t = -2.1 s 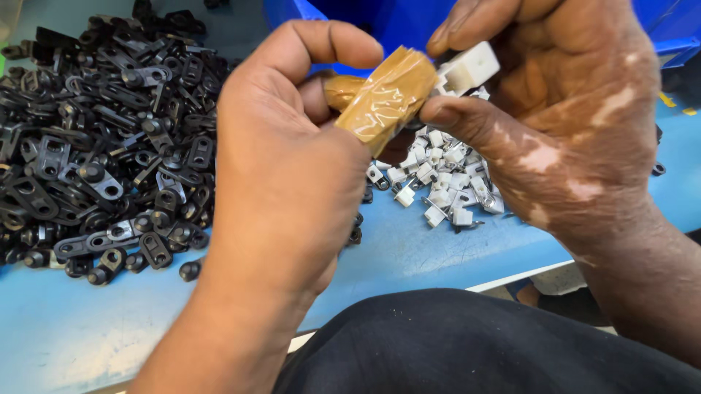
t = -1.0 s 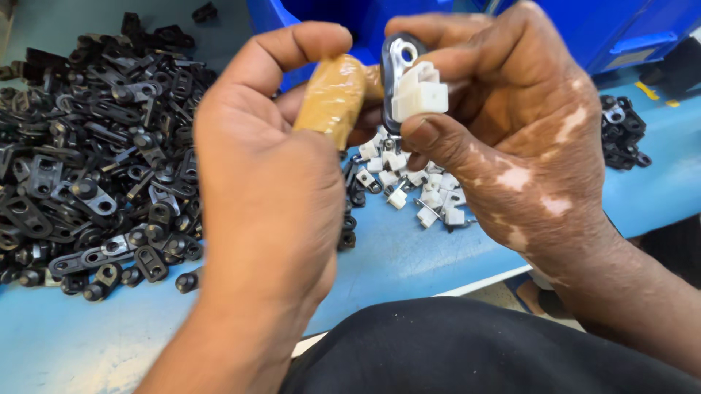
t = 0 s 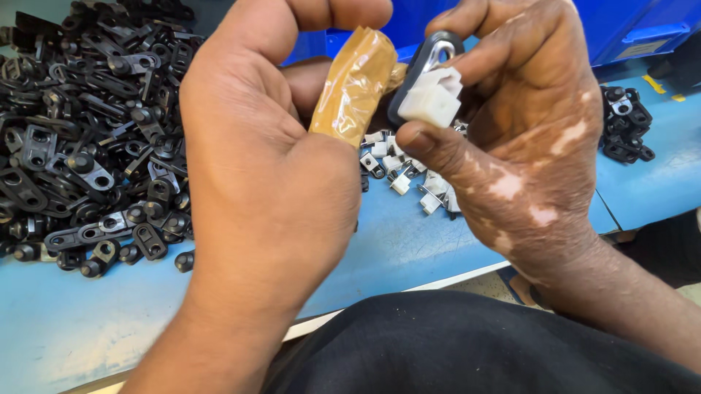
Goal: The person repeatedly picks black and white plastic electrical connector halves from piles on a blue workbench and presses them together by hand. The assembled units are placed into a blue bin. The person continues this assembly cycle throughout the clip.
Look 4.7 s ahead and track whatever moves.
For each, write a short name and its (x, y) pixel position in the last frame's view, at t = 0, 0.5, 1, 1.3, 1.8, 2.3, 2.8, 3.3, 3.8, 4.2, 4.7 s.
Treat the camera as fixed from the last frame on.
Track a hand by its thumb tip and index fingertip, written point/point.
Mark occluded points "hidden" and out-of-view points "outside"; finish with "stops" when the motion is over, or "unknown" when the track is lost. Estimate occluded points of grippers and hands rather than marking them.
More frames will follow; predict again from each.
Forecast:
white connector with metal tab: (432, 98) (375, 58) hidden hidden hidden hidden hidden hidden hidden hidden hidden
black oval connector half: (418, 74) (360, 70) hidden hidden hidden hidden hidden hidden hidden hidden hidden
white connector with metal tab: hidden hidden hidden hidden (485, 5) (420, 108) (424, 96) (454, 68) (461, 81) (528, 52) (613, 58)
black oval connector half: hidden hidden hidden (340, 191) (353, 182) (384, 151) (429, 141) (429, 97) (419, 111) (466, 66) (625, 74)
left hand: (384, 88)/(372, 34) (357, 203)/(346, 173) (336, 164)/(331, 127) (326, 196)/(339, 152) (336, 165)/(352, 154) (353, 137)/(379, 142) (392, 124)/(403, 92) (412, 88)/(409, 53) (389, 96)/(383, 79) (404, 81)/(399, 58) (523, 57)/(492, 39)
right hand: (398, 146)/(464, 85) (462, 102)/(485, 54) (410, 199)/(398, 184) (460, 127)/(452, 133) (456, 117)/(455, 105) (432, 120)/(428, 89) (435, 119)/(417, 82) (436, 113)/(479, 51) (433, 109)/(493, 65) (483, 70)/(510, 60) (604, 73)/(614, 47)

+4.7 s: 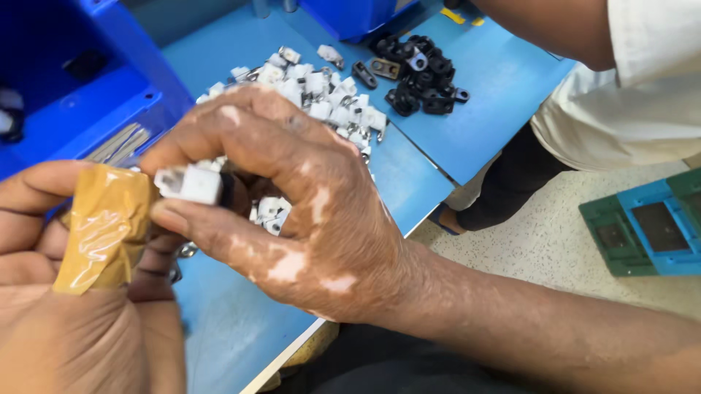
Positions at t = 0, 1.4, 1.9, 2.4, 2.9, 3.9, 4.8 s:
white connector with metal tab: (192, 184) (28, 320) hidden hidden hidden hidden hidden
black oval connector half: (227, 189) (0, 312) hidden hidden hidden hidden hidden
black oval connector half: hidden hidden hidden hidden (102, 281) outside (119, 296)
left hand: (121, 198)/(78, 184) outside/(13, 266) outside/(21, 377) (125, 293)/(120, 277) (81, 327)/(81, 286) outside/(2, 357) (70, 303)/(122, 297)
right hand: (184, 212)/(188, 170) outside/(11, 295) outside (165, 274)/(140, 254) (189, 281)/(170, 265) outside/(59, 342) (441, 69)/(452, 57)

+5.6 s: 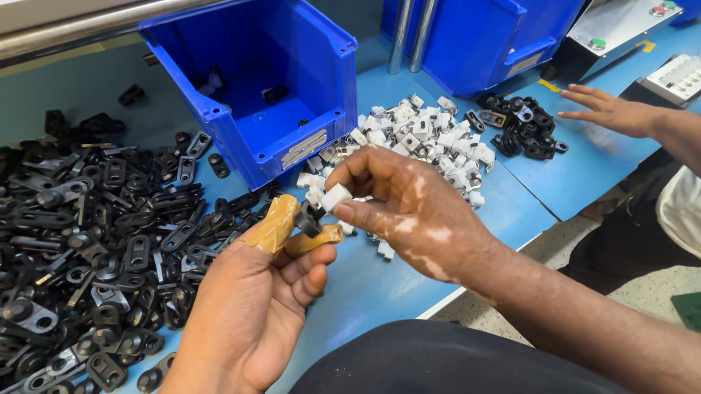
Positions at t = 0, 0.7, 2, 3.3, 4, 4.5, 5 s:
white connector with metal tab: (335, 199) (312, 205) (252, 265) (193, 325) outside outside outside
black oval connector half: (307, 223) (310, 247) hidden (168, 324) outside outside outside
left hand: (281, 226)/(303, 219) (302, 232)/(292, 178) (235, 236)/(220, 211) (213, 312)/(197, 270) outside/(131, 360) outside (215, 370)/(197, 338)
right hand: (336, 216)/(332, 191) (323, 210)/(318, 178) (251, 251)/(273, 210) (227, 323)/(247, 258) outside/(148, 361) (361, 266)/(367, 241) (354, 292)/(354, 261)

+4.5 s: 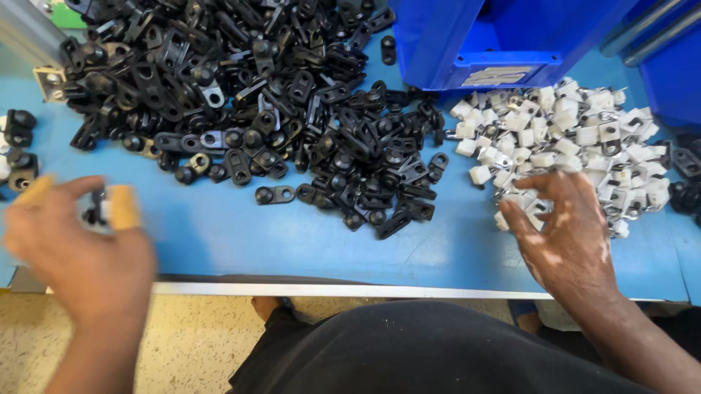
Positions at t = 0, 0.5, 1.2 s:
white connector with metal tab: (106, 208) (143, 200) (143, 200)
black oval connector half: (94, 208) (129, 195) (129, 195)
white connector with metal tab: hidden (477, 194) (501, 161)
left hand: (148, 202)/(124, 192) (325, 209)/(328, 172) (400, 184)/(419, 150)
right hand: (494, 212)/(513, 193) (468, 229)/(486, 203) (497, 173)/(495, 150)

